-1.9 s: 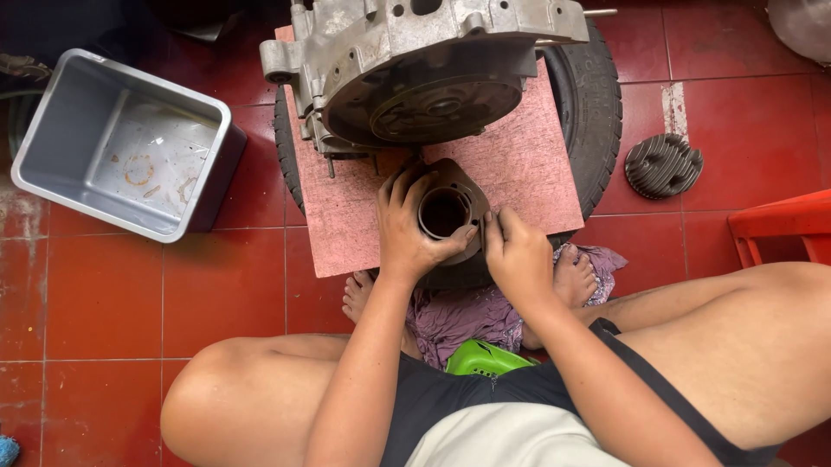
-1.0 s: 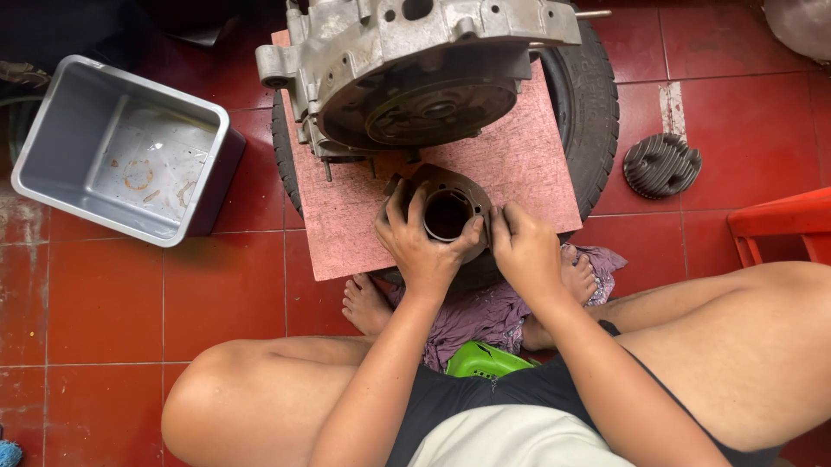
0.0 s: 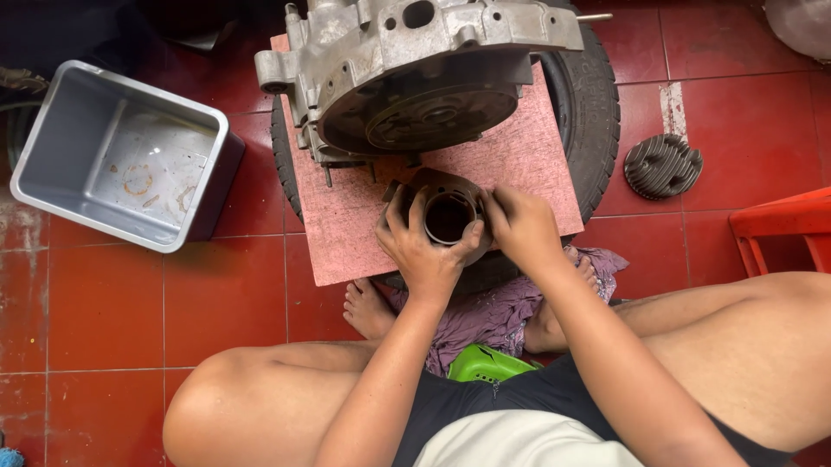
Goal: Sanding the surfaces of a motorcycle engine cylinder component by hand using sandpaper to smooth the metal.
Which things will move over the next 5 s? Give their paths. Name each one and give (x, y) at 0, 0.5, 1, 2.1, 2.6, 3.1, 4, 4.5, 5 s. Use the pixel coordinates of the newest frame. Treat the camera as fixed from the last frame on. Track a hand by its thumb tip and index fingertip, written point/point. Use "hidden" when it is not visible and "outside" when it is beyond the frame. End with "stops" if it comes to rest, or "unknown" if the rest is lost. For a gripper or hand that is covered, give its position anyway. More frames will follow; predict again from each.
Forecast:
small dark piece of sandpaper: (483, 202) (477, 192) (495, 196) (488, 229) (490, 218) (496, 209) (499, 205) (502, 204) (474, 185)
left hand: (496, 221)/(424, 186) (490, 219)/(419, 184) (496, 223)/(424, 187) (486, 237)/(446, 186) stops
right hand: (486, 194)/(500, 213) (475, 184)/(490, 204) (499, 189)/(508, 215) (488, 221)/(500, 241) (491, 208)/(504, 229) (497, 200)/(507, 224) (494, 215)/(506, 204) (498, 208)/(510, 214) (476, 178)/(488, 199)

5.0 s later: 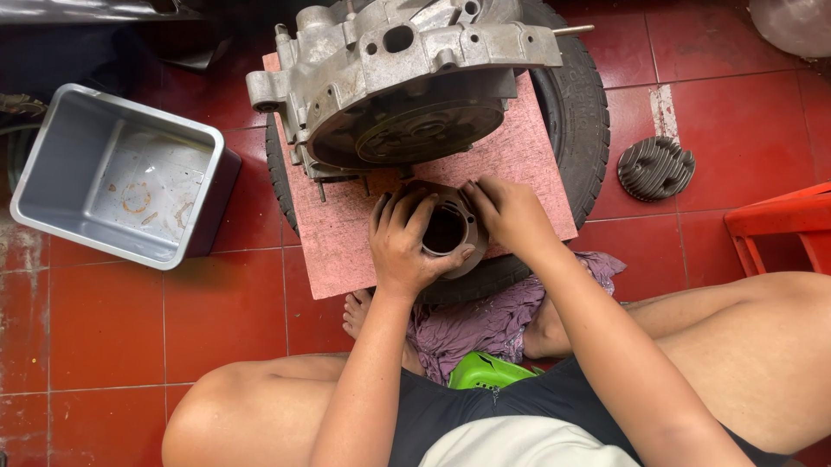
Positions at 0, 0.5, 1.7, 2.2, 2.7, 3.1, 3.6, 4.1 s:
small dark piece of sandpaper: (467, 196) (454, 183) (454, 186) (451, 181) (454, 187) (453, 183) (462, 187) (476, 207)
right hand: (468, 189)/(481, 209) (458, 187)/(478, 193) (458, 188)/(478, 191) (454, 183)/(470, 188) (454, 187)/(473, 198) (449, 178)/(460, 191) (458, 182)/(463, 196) (477, 197)/(481, 212)

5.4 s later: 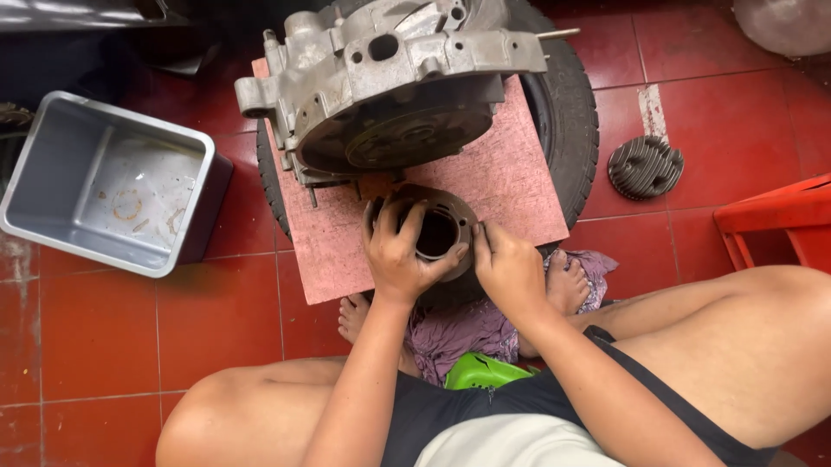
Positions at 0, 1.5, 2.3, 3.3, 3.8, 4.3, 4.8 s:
metal engine cylinder barrel: (435, 232) (439, 220) stops
small dark piece of sandpaper: (476, 233) (466, 178) (472, 195) (467, 178) (469, 185) (476, 193) (478, 216)
left hand: (471, 245)/(427, 202) (472, 230)/(426, 193) stops
right hand: (476, 223)/(483, 241) (469, 180)/(480, 200) (473, 187)/(483, 211) (471, 174)/(481, 196) (471, 177)/(479, 198) (476, 191)/(484, 210) (481, 207)/(490, 229)

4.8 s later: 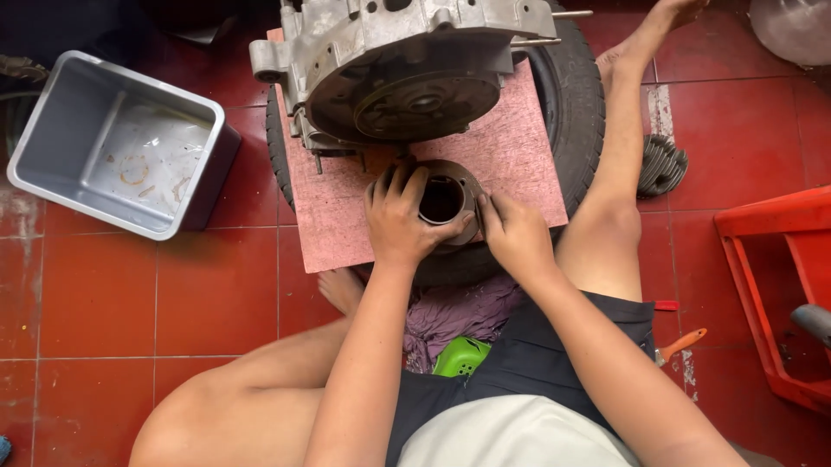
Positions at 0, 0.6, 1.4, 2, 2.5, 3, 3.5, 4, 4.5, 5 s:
small dark piece of sandpaper: (480, 204) (483, 204) (486, 207) (480, 202) (480, 199) (475, 186) (469, 178) (469, 182) (466, 175) (466, 170)
left hand: (471, 213)/(431, 173) (471, 216)/(432, 179) (472, 218)/(434, 178) (471, 221)/(430, 179) (470, 238)/(432, 169) (471, 232)/(434, 171) (476, 222)/(426, 181) (479, 219)/(420, 182) stops
right hand: (484, 195)/(491, 218) (485, 192)/(493, 213) (488, 198)/(495, 223) (481, 194)/(490, 219) (485, 185)/(491, 212) (479, 182)/(485, 206) (473, 169)/(483, 192) (474, 175)/(485, 202) (473, 172)/(485, 195) (468, 166)/(482, 188)

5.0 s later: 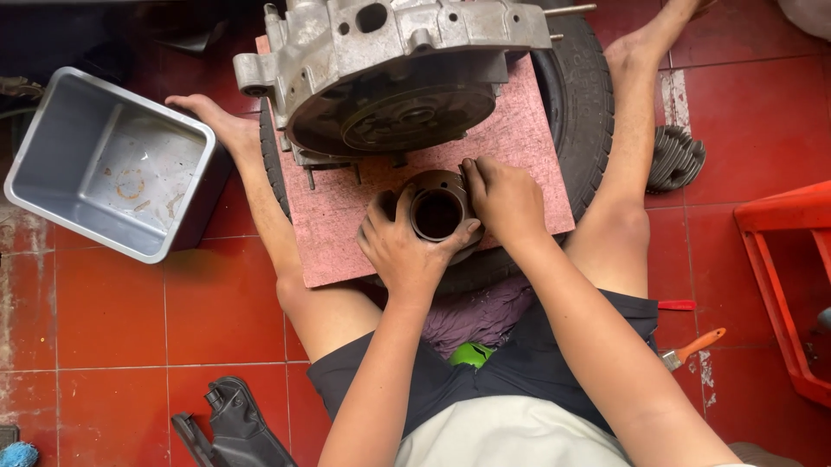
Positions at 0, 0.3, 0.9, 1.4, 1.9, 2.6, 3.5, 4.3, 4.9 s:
small dark piece of sandpaper: (466, 173) (481, 210) (477, 194) (477, 194) (473, 188) (467, 178) (463, 180) (483, 219) (468, 176)
left hand: (485, 224)/(415, 190) (487, 228)/(414, 190) (485, 228)/(417, 192) (483, 232)/(414, 192) (479, 231)/(414, 191) (477, 228)/(411, 189) (478, 231)/(409, 193) (480, 230)/(413, 194) (460, 248)/(412, 193)
right hand: (467, 168)/(484, 191) (481, 206)/(491, 230) (477, 187)/(489, 205) (477, 191)/(489, 212) (474, 185)/(489, 211) (471, 178)/(485, 199) (466, 177)/(482, 199) (481, 211)/(491, 237) (473, 173)/(485, 196)

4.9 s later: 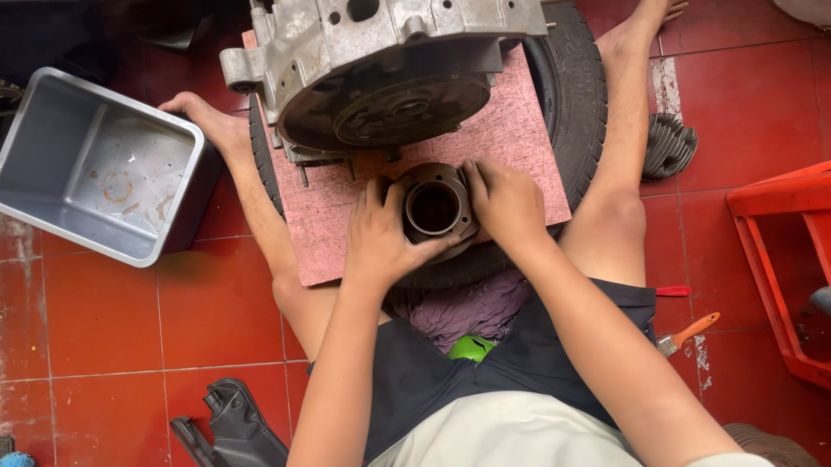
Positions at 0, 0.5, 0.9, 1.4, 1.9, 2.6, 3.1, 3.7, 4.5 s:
small dark piece of sandpaper: (465, 173) (460, 176) (468, 197) (470, 197) (478, 216) (457, 171) (466, 176) (482, 189) (481, 189)
left hand: (459, 245)/(409, 191) (465, 229)/(398, 199) (463, 226)/(393, 199) (459, 231)/(399, 198) (453, 245)/(411, 198) (452, 240)/(401, 193) (453, 242)/(407, 189) (463, 250)/(413, 189) (463, 245)/(421, 187)
right hand: (470, 169)/(482, 192) (466, 169)/(481, 190) (471, 190)/(485, 212) (474, 193)/(489, 210) (478, 208)/(492, 228) (463, 170)/(478, 188) (471, 169)/(484, 197) (479, 184)/(492, 205) (478, 179)/(491, 201)

